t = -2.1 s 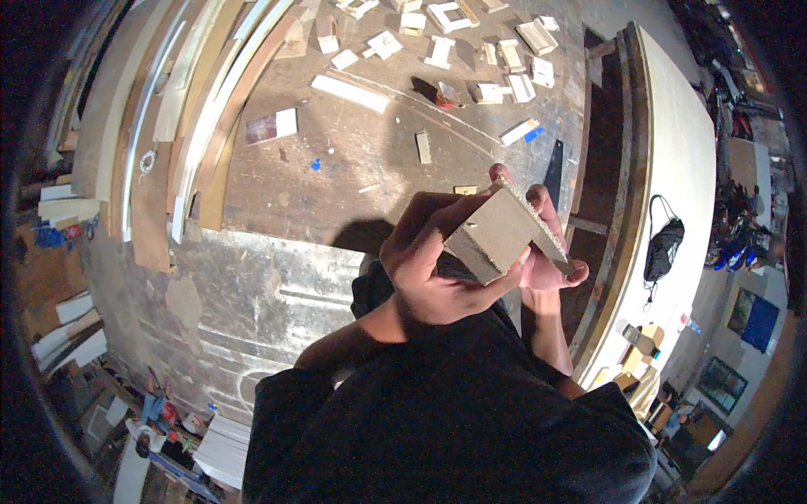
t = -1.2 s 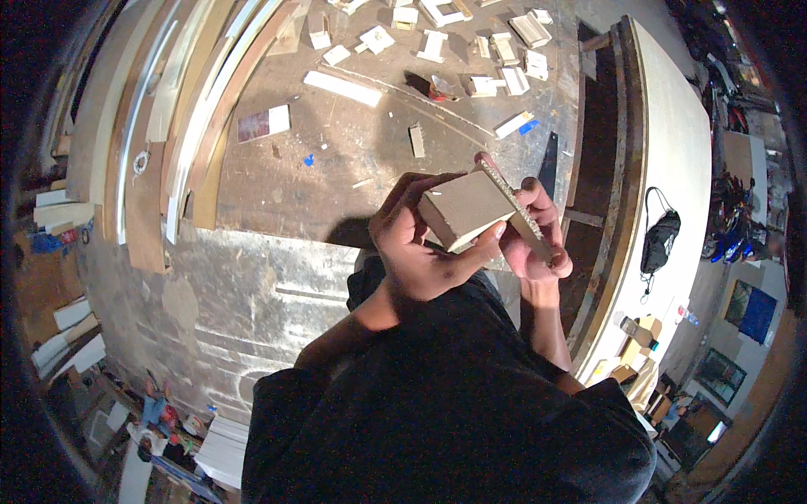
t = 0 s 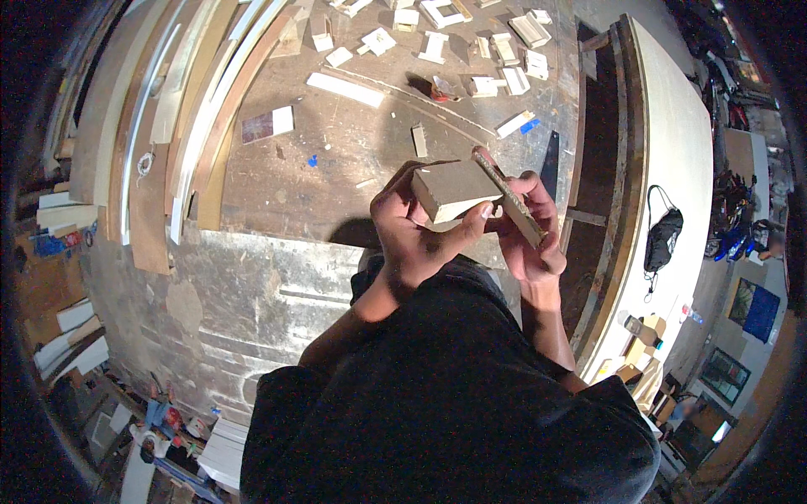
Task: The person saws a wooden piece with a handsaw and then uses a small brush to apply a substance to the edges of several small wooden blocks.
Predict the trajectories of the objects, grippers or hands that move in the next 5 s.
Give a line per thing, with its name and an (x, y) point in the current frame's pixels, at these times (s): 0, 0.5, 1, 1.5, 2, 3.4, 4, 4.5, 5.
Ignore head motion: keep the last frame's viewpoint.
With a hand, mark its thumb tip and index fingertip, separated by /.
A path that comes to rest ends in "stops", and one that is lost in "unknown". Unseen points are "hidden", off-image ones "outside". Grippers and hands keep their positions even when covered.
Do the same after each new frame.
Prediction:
small wooden box-shaped block: (454, 190) (452, 187) (453, 186) (449, 184) (434, 172) (415, 199) stops
flat pale wooden strip: (509, 199) (508, 196) (508, 194) (504, 192) (481, 185) (496, 220) (557, 252) (550, 248) (538, 213)
handsaw with yellow handle: (550, 165) (550, 165) (550, 165) (550, 165) (550, 165) (550, 165) (550, 165) (550, 165) (590, 203)
left hand: (481, 211)/(463, 176) (477, 208)/(460, 173) (478, 204)/(459, 177) (475, 205)/(458, 173) (459, 185)/(433, 158) (411, 205)/(404, 183) (552, 252)/(546, 250) (545, 251)/(539, 251) (530, 218)/(525, 218)
right hand: (558, 245)/(507, 182) (553, 242)/(506, 178) (556, 238)/(506, 177) (548, 236)/(503, 181) (516, 204)/(476, 173) (497, 221)/(489, 213) (551, 253)/(549, 249) (554, 248)/(546, 242) (516, 258)/(518, 248)

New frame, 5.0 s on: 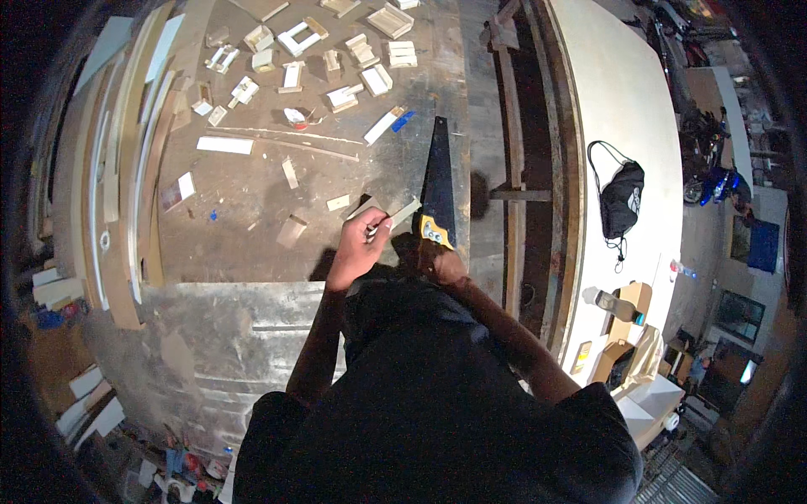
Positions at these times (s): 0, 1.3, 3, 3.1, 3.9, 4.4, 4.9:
flat pale wooden strip: (400, 215) (470, 210) (462, 215) (462, 215) (470, 214) stops
handsaw with yellow handle: (438, 192) (503, 221) (489, 222) (489, 223) (487, 218) (493, 226) (492, 225)
left hand: (390, 224)/(387, 225) (462, 210)/(462, 208) (458, 217)/(464, 211) (458, 216)/(463, 211) (463, 218)/(467, 211) (464, 217)/(466, 213) (465, 214)/(472, 209)
right hand: (425, 263)/(426, 251) (512, 238)/(510, 232) (509, 237)/(508, 235) (509, 239)/(508, 237) (505, 243)/(510, 233) (508, 256)/(508, 250) (511, 254)/(512, 245)

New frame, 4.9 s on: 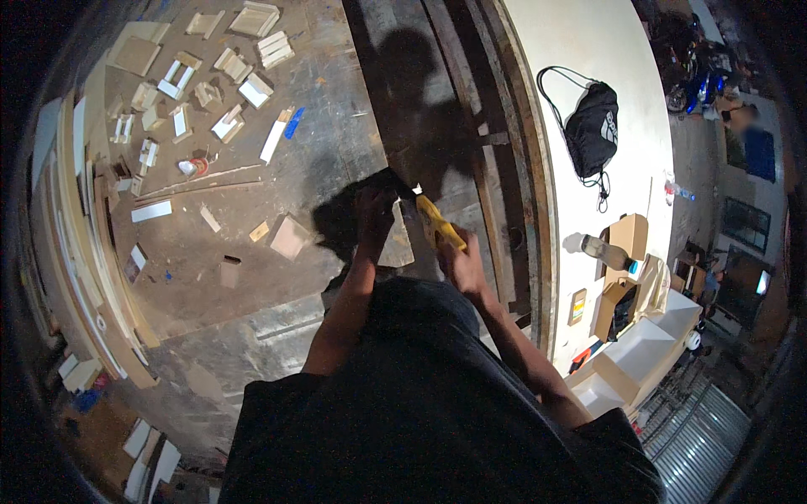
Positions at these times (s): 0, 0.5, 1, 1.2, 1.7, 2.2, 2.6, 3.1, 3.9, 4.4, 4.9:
flat pale wooden strip: (402, 194) (399, 195) (403, 196) (403, 195) (404, 194) (405, 195) (402, 193) (389, 199) (368, 210) (315, 272) (248, 309)
handsaw with yellow handle: (422, 205) (416, 203) (420, 203) (417, 202) (423, 211) (419, 209) (420, 212) (435, 228) (482, 178) (380, 198) (337, 207)
left hand: (391, 198)/(396, 192) (385, 204)/(389, 197) (391, 193)/(389, 183) (380, 172)/(370, 159) (375, 175)/(367, 162) (377, 180)/(371, 166) (377, 182)/(371, 170) (378, 179)/(372, 167) (371, 222)/(360, 214) (316, 284)/(306, 286) (246, 318)/(238, 310)
right hand: (447, 238)/(450, 224) (436, 234)/(441, 223) (439, 237)/(441, 228) (432, 238)/(431, 231) (443, 253)/(451, 240) (443, 247)/(451, 233) (442, 249)/(449, 237) (459, 258)/(464, 249) (487, 204)/(486, 199) (416, 269)/(418, 253) (358, 274)/(355, 255)

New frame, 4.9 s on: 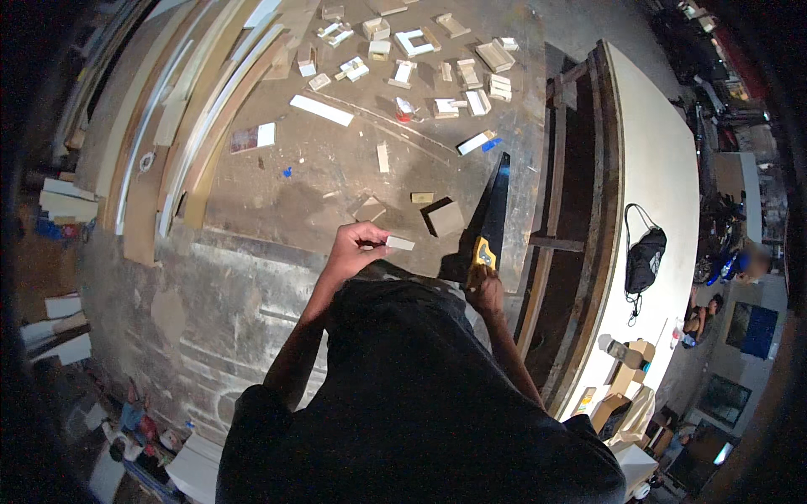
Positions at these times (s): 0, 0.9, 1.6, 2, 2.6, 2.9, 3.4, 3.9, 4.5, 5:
small wooden box-shaped block: (368, 209) (368, 209) (368, 209) (368, 209) (382, 203) (413, 216) (451, 228) (460, 214) (411, 168) (386, 160)
flat pale wooden strip: (398, 243) (404, 222) (390, 247) (398, 257) (441, 220) (466, 210) (497, 220) (498, 208) (451, 155) (429, 154)
handsaw with yellow handle: (492, 219) (499, 177) stops
left hand: (388, 250)/(386, 238) (390, 227)/(394, 213) (374, 247)/(379, 238) (358, 235)/(369, 230) (384, 224)/(388, 188) (412, 238)/(419, 189) (452, 253)/(472, 192) (459, 240)/(471, 180) (413, 185)/(410, 143) (386, 180)/(386, 138)
right hand: (465, 283)/(476, 266) (409, 234)/(400, 213) (393, 267)/(385, 246) (397, 265)/(390, 259) (439, 231)/(435, 217) (465, 229)/(463, 194) (493, 258)/(494, 193) (492, 251)/(493, 184) (468, 176)/(454, 146) (434, 165)/(430, 146)

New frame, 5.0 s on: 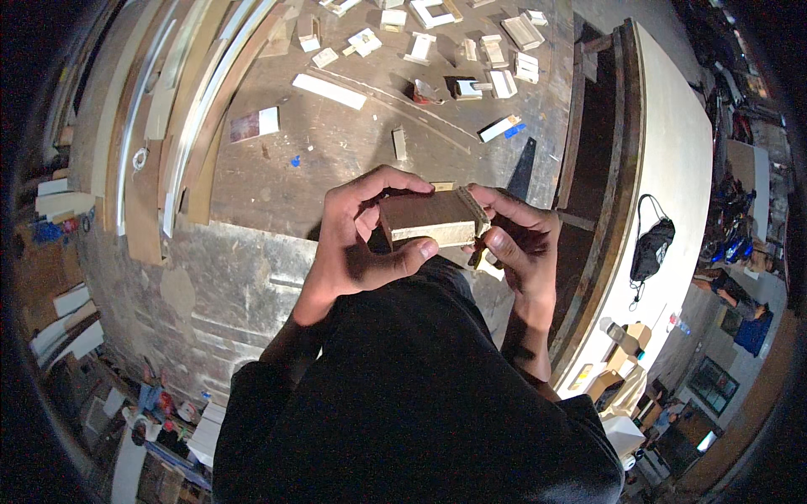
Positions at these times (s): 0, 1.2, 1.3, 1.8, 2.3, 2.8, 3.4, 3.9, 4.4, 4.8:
small wooden box-shaped block: (427, 218) (394, 214) (390, 214) (377, 218) (369, 219) (376, 224) (353, 194) (352, 183) (359, 181) hidden
flat pale wooden strip: (474, 210) (454, 201) (450, 200) (445, 199) (444, 198) (444, 202) (400, 181) (380, 182) (384, 194) (373, 197)
left hand: (430, 246)/(428, 191) (406, 246)/(401, 188) (402, 245)/(398, 185) (396, 250)/(390, 182) (392, 253)/(383, 184) (390, 255)/(384, 190) (367, 214)/(360, 174) (364, 197)/(357, 171) (365, 182)/(369, 162) (364, 195)/(381, 187)
right hand: (482, 232)/(474, 194) (461, 225)/(451, 186) (457, 224)/(448, 184) (454, 229)/(443, 180) (453, 226)/(442, 181) (452, 231)/(441, 187) (412, 195)/(400, 181) (387, 187)/(383, 182) (397, 197)/(393, 197) (385, 196)/(382, 204)

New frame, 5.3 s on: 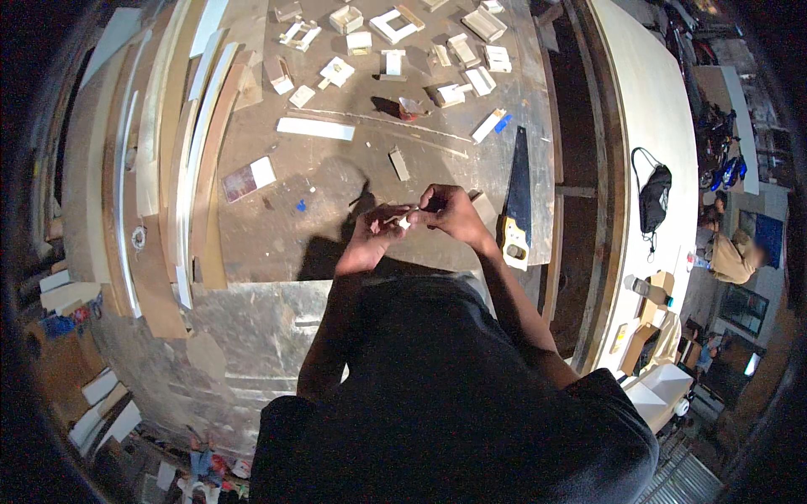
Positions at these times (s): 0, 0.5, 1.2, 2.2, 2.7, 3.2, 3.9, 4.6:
flat pale wooden strip: (405, 219) (389, 214) (384, 200) (519, 209) (567, 227) (541, 222) (547, 236) (543, 236)
small wooden glue brush: (417, 112) (424, 113) (425, 109) (556, 255) (592, 276) (579, 249) (573, 285) (567, 270)
left hand: (407, 231)/(408, 213) (385, 230)/(391, 197) (388, 222)/(386, 183) (522, 260)/(510, 173) (570, 285)/(557, 189) (545, 244)/(527, 193) (544, 298)/(526, 206) (543, 288)/(524, 209)
right hand: (413, 217)/(421, 211) (425, 127)/(435, 112) (441, 111)/(438, 108) (588, 306)/(598, 279) (616, 325)/(628, 309) (604, 295)/(611, 284) (598, 313)/(616, 314) (590, 311)/(605, 307)

